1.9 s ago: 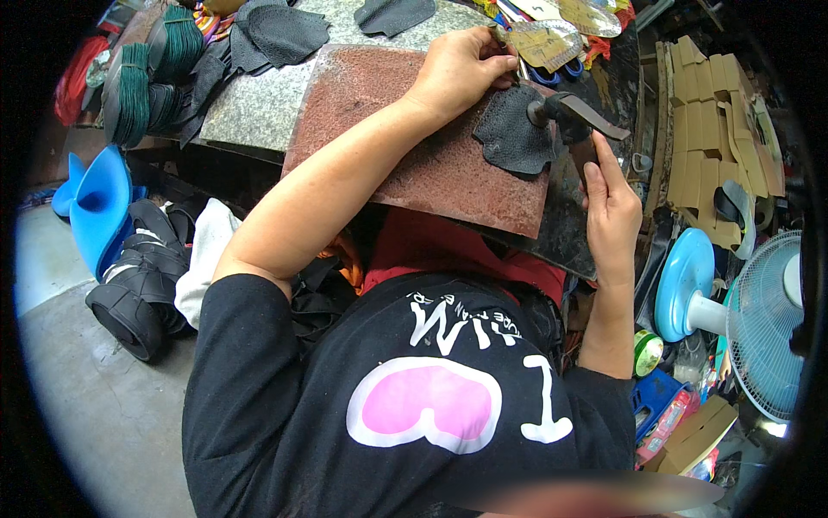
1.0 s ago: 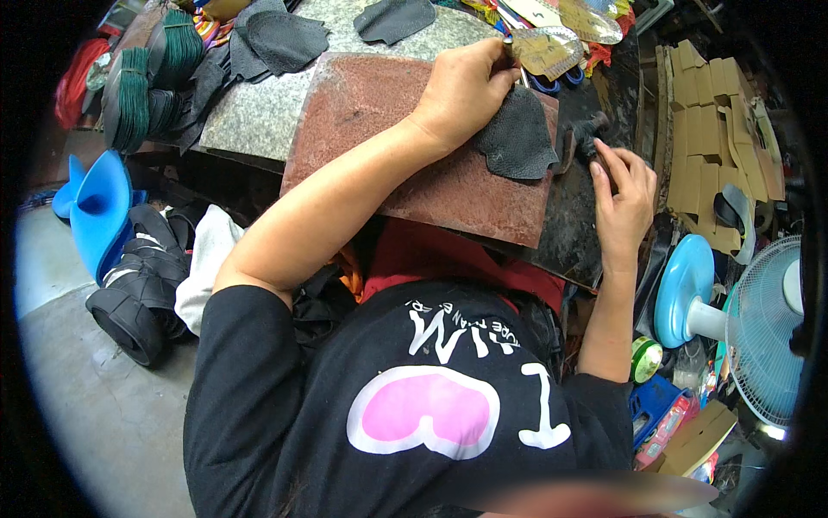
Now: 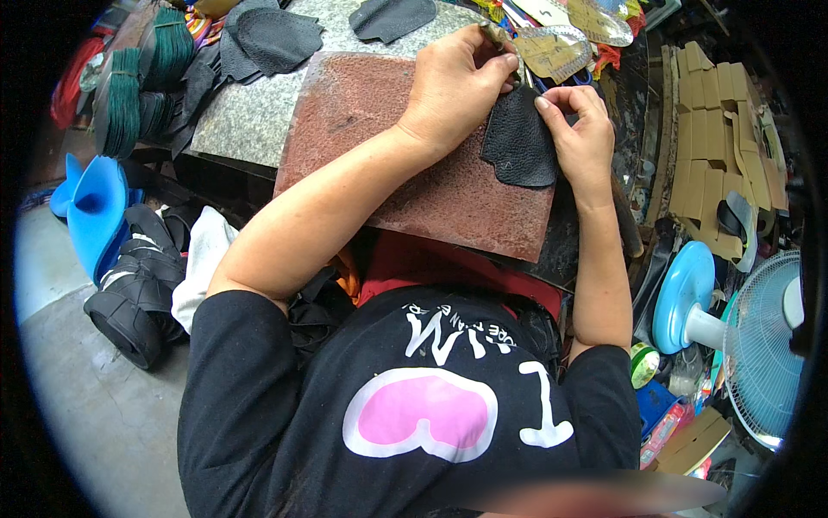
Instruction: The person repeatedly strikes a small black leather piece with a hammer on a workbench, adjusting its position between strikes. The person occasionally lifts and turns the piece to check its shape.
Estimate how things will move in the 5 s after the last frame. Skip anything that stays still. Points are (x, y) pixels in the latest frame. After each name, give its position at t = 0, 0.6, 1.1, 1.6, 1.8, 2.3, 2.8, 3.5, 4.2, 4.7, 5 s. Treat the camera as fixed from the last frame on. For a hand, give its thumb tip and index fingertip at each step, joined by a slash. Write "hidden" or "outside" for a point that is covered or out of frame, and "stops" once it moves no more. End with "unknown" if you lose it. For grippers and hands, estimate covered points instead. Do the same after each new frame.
hammer: (625, 218) (625, 218) (625, 218) (625, 218) (625, 218) (625, 218) (625, 218) (625, 218) (625, 218) (625, 218) (604, 172)
black leather piece: (520, 139) (521, 140) (522, 139) (530, 138) (533, 139) (538, 150) (541, 155) (531, 151) stops
small metal punch tool: (502, 44) (505, 48) (500, 45) (496, 52) (493, 52) (504, 60) (506, 60) (489, 26) (504, 49) (509, 52) (523, 63)
left hand: (509, 54)/(505, 51) (511, 67)/(506, 59) (513, 58)/(508, 49) (521, 92)/(501, 68) (524, 92)/(502, 68) (526, 100)/(513, 81) (526, 106)/(509, 82) (506, 45)/(483, 27) (516, 68)/(510, 59) (517, 77)/(514, 64) (525, 83)/(519, 68)
right hand: (538, 101)/(549, 99) (540, 99)/(551, 101) (537, 99)/(549, 99) (553, 97)/(553, 92) (555, 114)/(553, 101) (556, 110)/(549, 108) (562, 110)/(554, 113) (548, 109)/(549, 114) (549, 111)/(552, 114) (549, 111)/(551, 112) (601, 178)/(614, 159)

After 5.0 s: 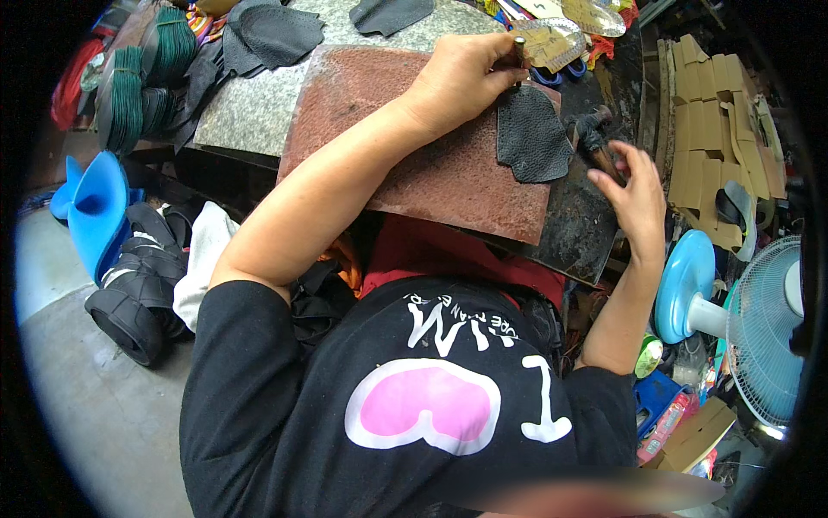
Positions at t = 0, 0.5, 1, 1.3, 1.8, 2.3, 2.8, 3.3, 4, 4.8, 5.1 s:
hammer: (600, 154) (724, 161) (586, 144) (617, 151) (632, 190) stops
small metal punch tool: (519, 53) (545, 73) (483, 21) (487, 25) (506, 44) (489, 37) (492, 36) (495, 41) (496, 42) (502, 47) (504, 48)
left hand: (521, 72)/(515, 58) (537, 82)/(538, 66) (500, 35)/(498, 33) (500, 34)/(499, 34) (510, 74)/(502, 52) (513, 67)/(496, 53) (524, 73)/(505, 55) (527, 77)/(504, 62) (521, 88)/(514, 66) stops
right hand: (599, 165)/(611, 146) (687, 160)/(692, 117) (587, 162)/(593, 139) (611, 165)/(623, 143) (564, 126)/(576, 127) (564, 117)/(573, 118) (561, 107)/(565, 102) (554, 93)/(544, 96) stops

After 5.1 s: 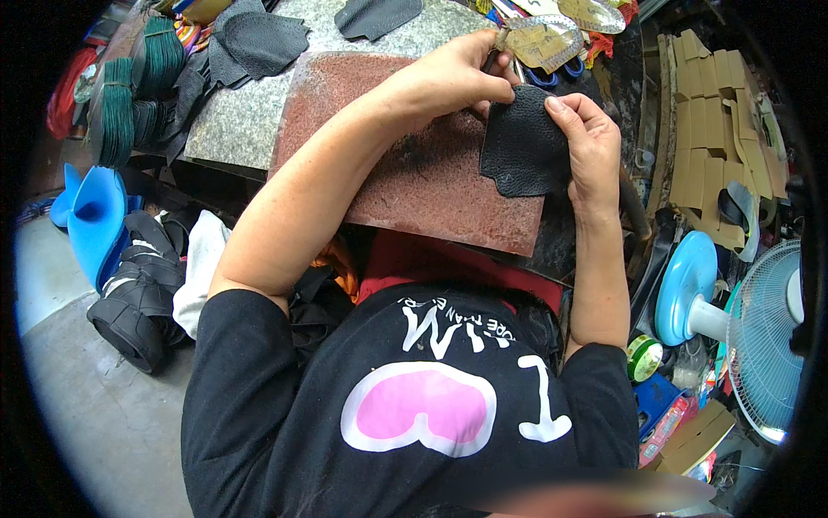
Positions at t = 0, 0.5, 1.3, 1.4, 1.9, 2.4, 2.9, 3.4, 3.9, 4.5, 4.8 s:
hammer: (630, 201) (630, 201) (630, 201) (630, 201) (630, 201) (630, 201) (630, 201) (610, 160) (662, 143) (577, 140) (610, 136)
small metal punch tool: (495, 49) (493, 46) (484, 41) (485, 40) (495, 37) (475, 26) (486, 43) (510, 54) (545, 75) (498, 42) (501, 44)
left hand: (519, 95)/(508, 71) (522, 92)/(505, 69) (514, 81)/(495, 63) (517, 83)/(496, 63) (507, 73)/(495, 49) (493, 25)/(470, 15) (499, 56)/(495, 53) (514, 74)/(508, 58) (536, 84)/(532, 70) (502, 53)/(499, 51) (512, 61)/(507, 56)
right hand: (550, 99)/(542, 102) (543, 101)/(537, 105) (549, 104)/(540, 106) (555, 103)/(544, 105) (544, 102)/(546, 108) (537, 103)/(545, 112) (537, 105)/(548, 115) (598, 160)/(615, 137) (667, 150)/(652, 111) (584, 152)/(588, 134) (621, 144)/(621, 119)

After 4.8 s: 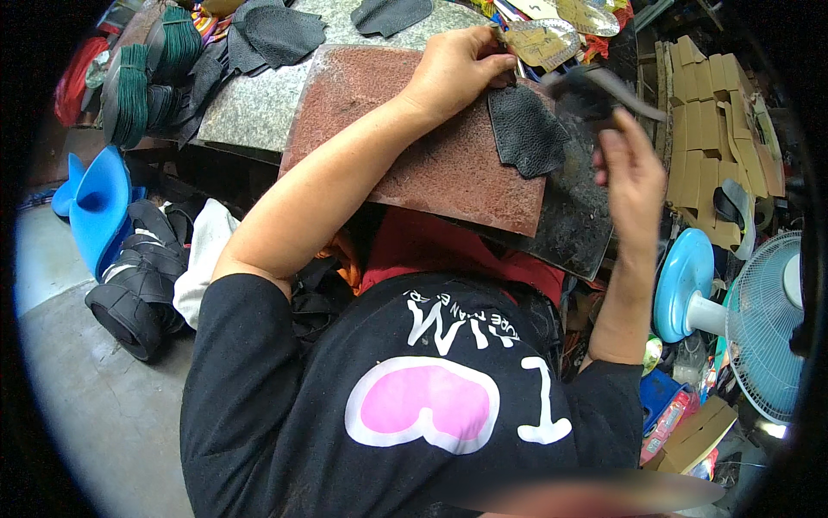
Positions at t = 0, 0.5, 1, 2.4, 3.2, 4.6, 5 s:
hammer: (603, 119) (628, 130) (625, 182) stops
small metal punch tool: (503, 43) (521, 50) (499, 37) (486, 39) (489, 43) (502, 42) (499, 39)
left hand: (513, 59)/(509, 55) (525, 65)/(519, 53) (511, 55)/(506, 45) (513, 72)/(497, 56) (516, 74)/(499, 58) (497, 69)/(492, 50) (490, 70)/(489, 48)
right hand: (615, 131)/(614, 111) (621, 143)/(631, 124) (548, 103)/(552, 88) (552, 94)/(556, 107) (558, 109)/(562, 115) (543, 111)/(556, 116) (540, 113)/(555, 117)

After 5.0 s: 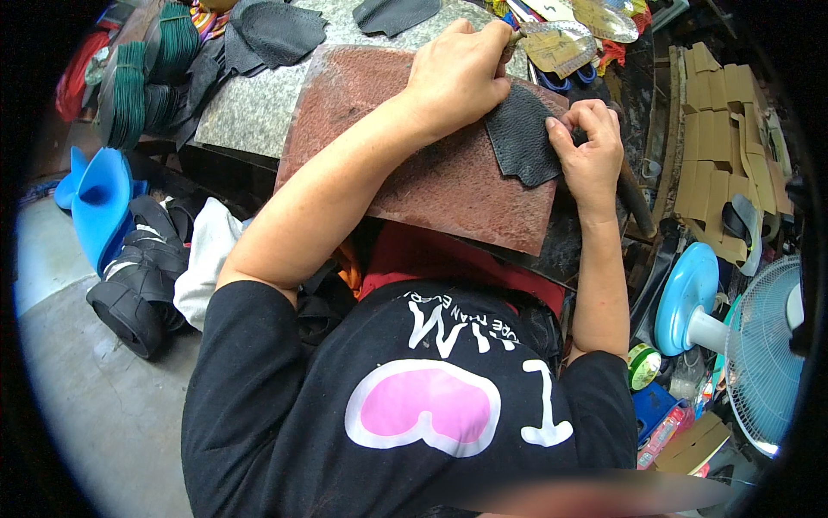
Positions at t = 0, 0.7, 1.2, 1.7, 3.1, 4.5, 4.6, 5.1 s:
hammer: (631, 198) (631, 198) (631, 198) (631, 198) (594, 144) (634, 207) stops
small metal punch tool: (511, 43) (496, 13) (502, 38) (508, 41) (511, 40) (514, 40) (511, 39) (504, 40)
left hand: (501, 75)/(500, 51) (505, 45)/(484, 28) (519, 56)/(513, 45) (523, 65)/(517, 52) (521, 58)/(519, 49) (526, 62)/(523, 45) (523, 61)/(520, 47) (517, 55)/(515, 47)
right hand: (551, 123)/(567, 128) (560, 119)/(571, 124) (558, 119)/(570, 125) (562, 120)/(575, 121) (605, 179)/(613, 148) (560, 121)/(576, 124) stops

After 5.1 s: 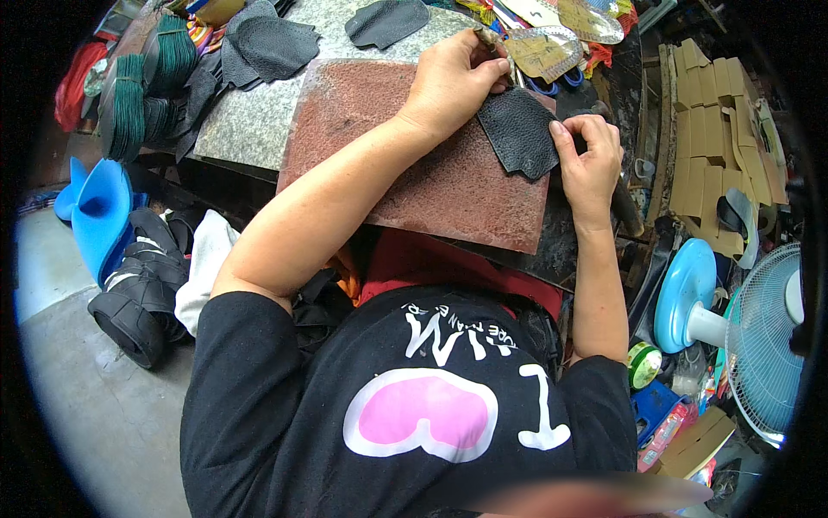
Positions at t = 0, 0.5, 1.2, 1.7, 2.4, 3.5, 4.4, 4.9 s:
hammer: (624, 207) (624, 207) (624, 207) (624, 207) (624, 207) (601, 153) (758, 241) (582, 148)
small metal punch tool: (492, 48) (492, 45) (492, 42) (495, 46) (499, 47) (517, 56) (554, 80) (486, 35)
left hand: (504, 62)/(502, 55) (506, 63)/(502, 57) (506, 60)/(503, 53) (505, 64)/(503, 54) (510, 68)/(507, 58) (522, 80)/(517, 64) (544, 90)/(538, 78) (506, 49)/(509, 44)
right hand: (552, 125)/(566, 130) (551, 125)/(565, 130) (546, 122)/(551, 106) (548, 119)/(551, 108) (552, 122)/(551, 105) (601, 164)/(614, 145) (731, 201)/(750, 156) (598, 173)/(603, 139)

